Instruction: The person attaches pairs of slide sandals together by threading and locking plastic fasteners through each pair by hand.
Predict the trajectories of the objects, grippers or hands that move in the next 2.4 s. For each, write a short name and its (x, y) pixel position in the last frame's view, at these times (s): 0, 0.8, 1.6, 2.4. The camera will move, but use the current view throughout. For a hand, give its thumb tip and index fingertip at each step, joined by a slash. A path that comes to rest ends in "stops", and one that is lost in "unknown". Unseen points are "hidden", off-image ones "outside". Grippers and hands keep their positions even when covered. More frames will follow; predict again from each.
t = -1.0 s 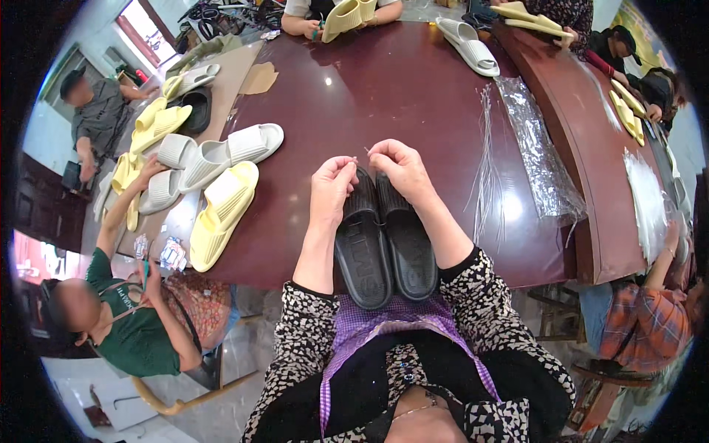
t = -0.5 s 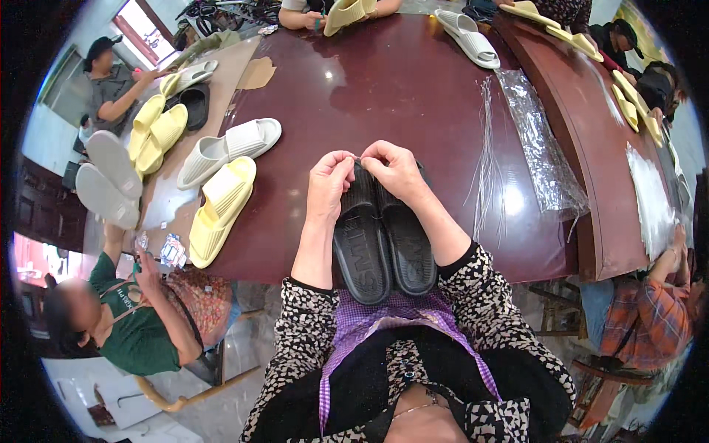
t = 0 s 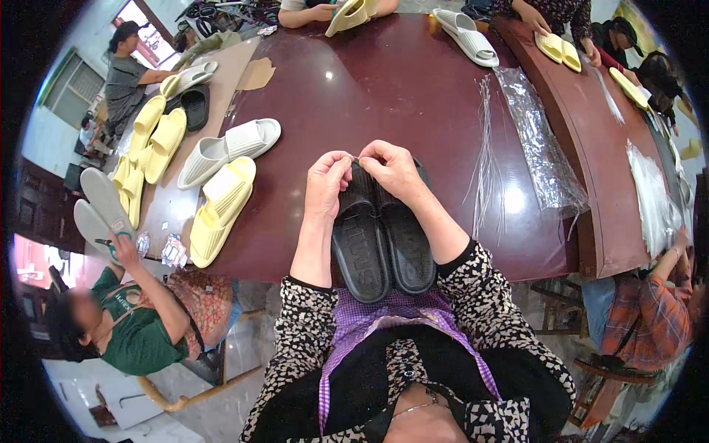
pair of black slide sandals: (383, 230) (383, 230) (383, 230) (567, 141)
left hand: (347, 157)/(351, 158) (347, 158)/(350, 159) (305, 187)/(302, 177) (245, 231)/(238, 223)

